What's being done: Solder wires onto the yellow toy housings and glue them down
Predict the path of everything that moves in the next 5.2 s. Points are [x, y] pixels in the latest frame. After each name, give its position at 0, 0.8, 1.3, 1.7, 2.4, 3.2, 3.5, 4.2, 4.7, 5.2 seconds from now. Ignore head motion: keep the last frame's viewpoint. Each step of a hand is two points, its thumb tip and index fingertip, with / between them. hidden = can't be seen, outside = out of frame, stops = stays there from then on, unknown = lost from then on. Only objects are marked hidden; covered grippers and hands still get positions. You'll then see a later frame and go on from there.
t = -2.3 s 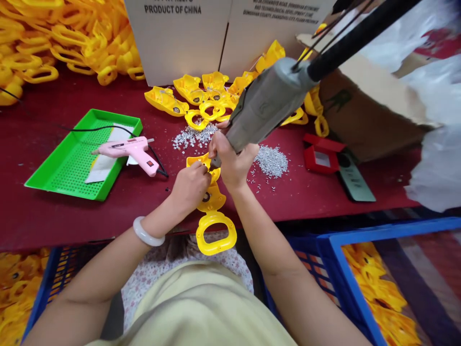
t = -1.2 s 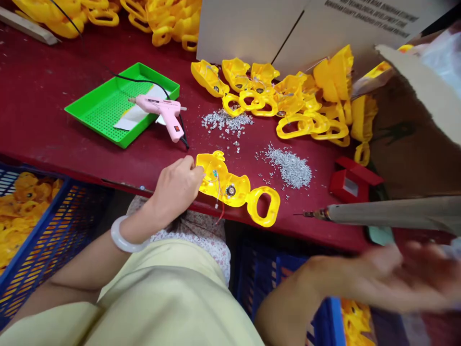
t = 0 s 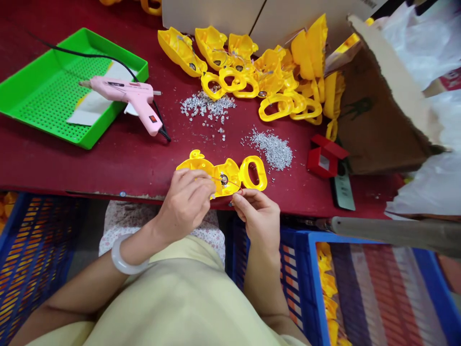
left hand: [208, 194]/[216, 195] [217, 206]/[215, 197] [208, 201]/[213, 199] [208, 201]/[213, 201] [206, 201]/[211, 200] [207, 201]/[212, 200] [206, 201]/[213, 201] [208, 203]/[213, 202] stops
right hand: [234, 195]/[236, 196] [228, 193]/[231, 198] [242, 174]/[243, 178] [239, 176]/[240, 179] [238, 173]/[239, 173] [249, 187]/[238, 178] [247, 186]/[236, 179] [243, 193]/[233, 181] [239, 188]/[227, 179] [233, 189]/[221, 189]

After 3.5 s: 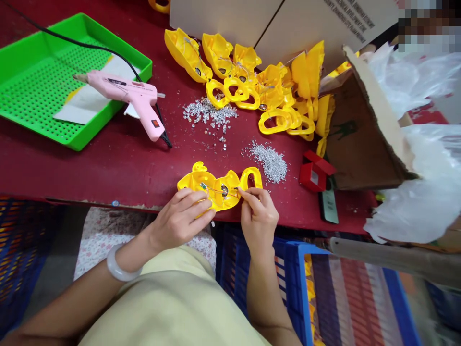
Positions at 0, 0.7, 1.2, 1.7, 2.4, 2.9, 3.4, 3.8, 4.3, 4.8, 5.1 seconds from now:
yellow toy housing with loop handle: [220, 189] [222, 191] [222, 191] [223, 190] [223, 189] [223, 189] [223, 188] [223, 187] [224, 187] [220, 189] [229, 181]
left hand: [206, 214]/[213, 214] [208, 216]/[213, 215] [208, 217]/[212, 215] [208, 217]/[214, 215] [212, 214]/[222, 206] [210, 215]/[220, 207] [213, 213]/[220, 200] [215, 208]/[219, 201] [207, 217]/[221, 204] [194, 171]/[194, 164] [192, 191]/[192, 187]
right hand: [247, 199]/[236, 191] [243, 206]/[233, 194] [240, 202]/[229, 191] [234, 202]/[221, 201] [237, 203]/[227, 200] [233, 204]/[228, 202] [233, 203]/[227, 202] [232, 202]/[226, 200] [238, 205]/[233, 197] [236, 219]/[232, 213] [220, 232]/[219, 214]

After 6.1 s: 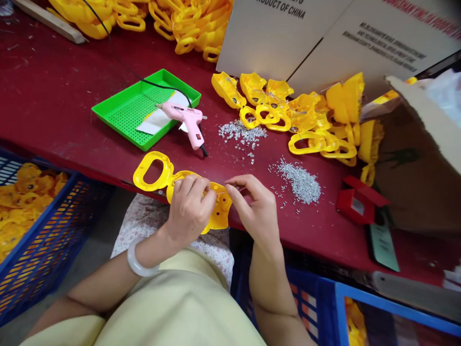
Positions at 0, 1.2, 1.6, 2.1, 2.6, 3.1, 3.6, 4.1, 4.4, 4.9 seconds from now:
yellow toy housing with loop handle: [184, 190] [117, 176] [107, 169] [108, 171] [106, 170] [107, 171] [108, 172] [110, 171] [126, 174] [126, 172]
pink hot glue gun: [186, 116] [184, 122] [198, 142] [202, 152] [201, 155] [195, 156] [195, 168] [187, 123] [177, 111] [182, 113]
left hand: [214, 192]/[209, 199] [150, 163]/[156, 160] [137, 151]/[145, 153] [136, 149]/[143, 152] [135, 150]/[142, 152] [135, 150]/[142, 152] [135, 149]/[142, 150] [139, 154]/[146, 152] [155, 163]/[163, 163] [167, 168]/[169, 169]
right hand: [230, 188]/[227, 186] [176, 127]/[184, 135] [190, 160]/[191, 160] [195, 172]/[204, 176] [195, 173]/[203, 178] [190, 175]/[193, 173] [191, 185]/[193, 184] [179, 142]/[187, 138] [175, 123]/[182, 130] [180, 166]/[182, 167]

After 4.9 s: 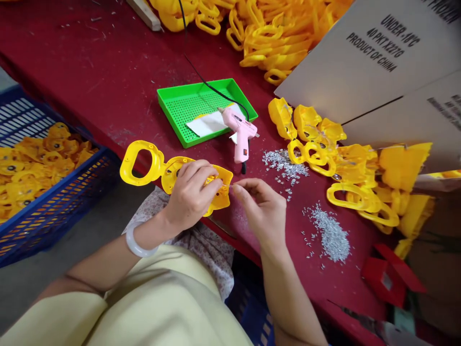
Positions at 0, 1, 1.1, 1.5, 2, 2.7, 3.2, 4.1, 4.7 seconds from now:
yellow toy housing with loop handle: [177, 176] [178, 175] [178, 175] [179, 175] [179, 174] [179, 173] [181, 170] [186, 169] [113, 54]
left hand: [219, 185]/[220, 186] [221, 185]/[217, 191] [221, 185]/[217, 192] [221, 185]/[217, 191] [221, 186]/[220, 187] [218, 201]/[224, 194] [216, 196]/[224, 191] [168, 188]/[171, 147] [92, 85]/[78, 60]
right hand: [234, 188]/[234, 188] [233, 194]/[231, 196] [232, 194]/[231, 196] [231, 193]/[230, 195] [232, 189]/[232, 190] [232, 191]/[231, 181] [229, 190]/[231, 180] [240, 198]/[242, 189] [247, 213]/[245, 205]

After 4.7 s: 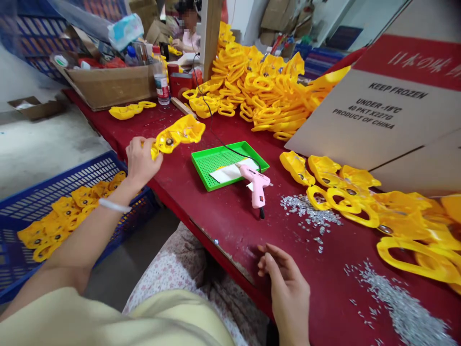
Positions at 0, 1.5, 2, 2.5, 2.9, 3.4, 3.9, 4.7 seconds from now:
yellow toy housing with loop handle: hidden hidden hidden outside outside outside [307, 285] [334, 294]
round battery module with wires: hidden hidden hidden hidden hidden hidden [250, 244] [290, 255]
right hand: [267, 255]/[267, 249] outside outside outside outside outside [321, 329]/[310, 322] [313, 299]/[320, 278]

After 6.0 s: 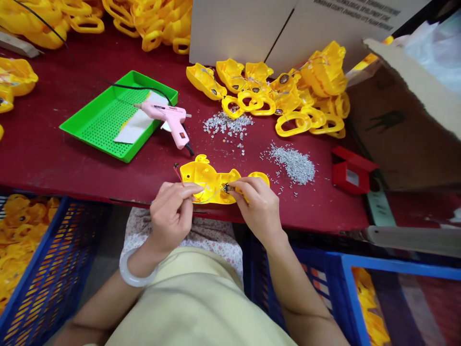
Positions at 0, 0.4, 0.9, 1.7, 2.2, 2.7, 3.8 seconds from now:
grey electric screwdriver: [418, 240] [418, 240] [418, 240] [418, 240] [418, 240] [418, 240] [387, 269]
left hand: [191, 196]/[203, 192] [210, 198]/[213, 192] [211, 199]/[215, 197] [211, 197]/[215, 198] [207, 197]/[211, 195] [223, 162]/[225, 157] [238, 227]/[236, 227]
right hand: [233, 190]/[230, 186] [229, 188]/[226, 186] [227, 186]/[225, 188] [225, 189]/[226, 188] [263, 190]/[257, 182] unknown

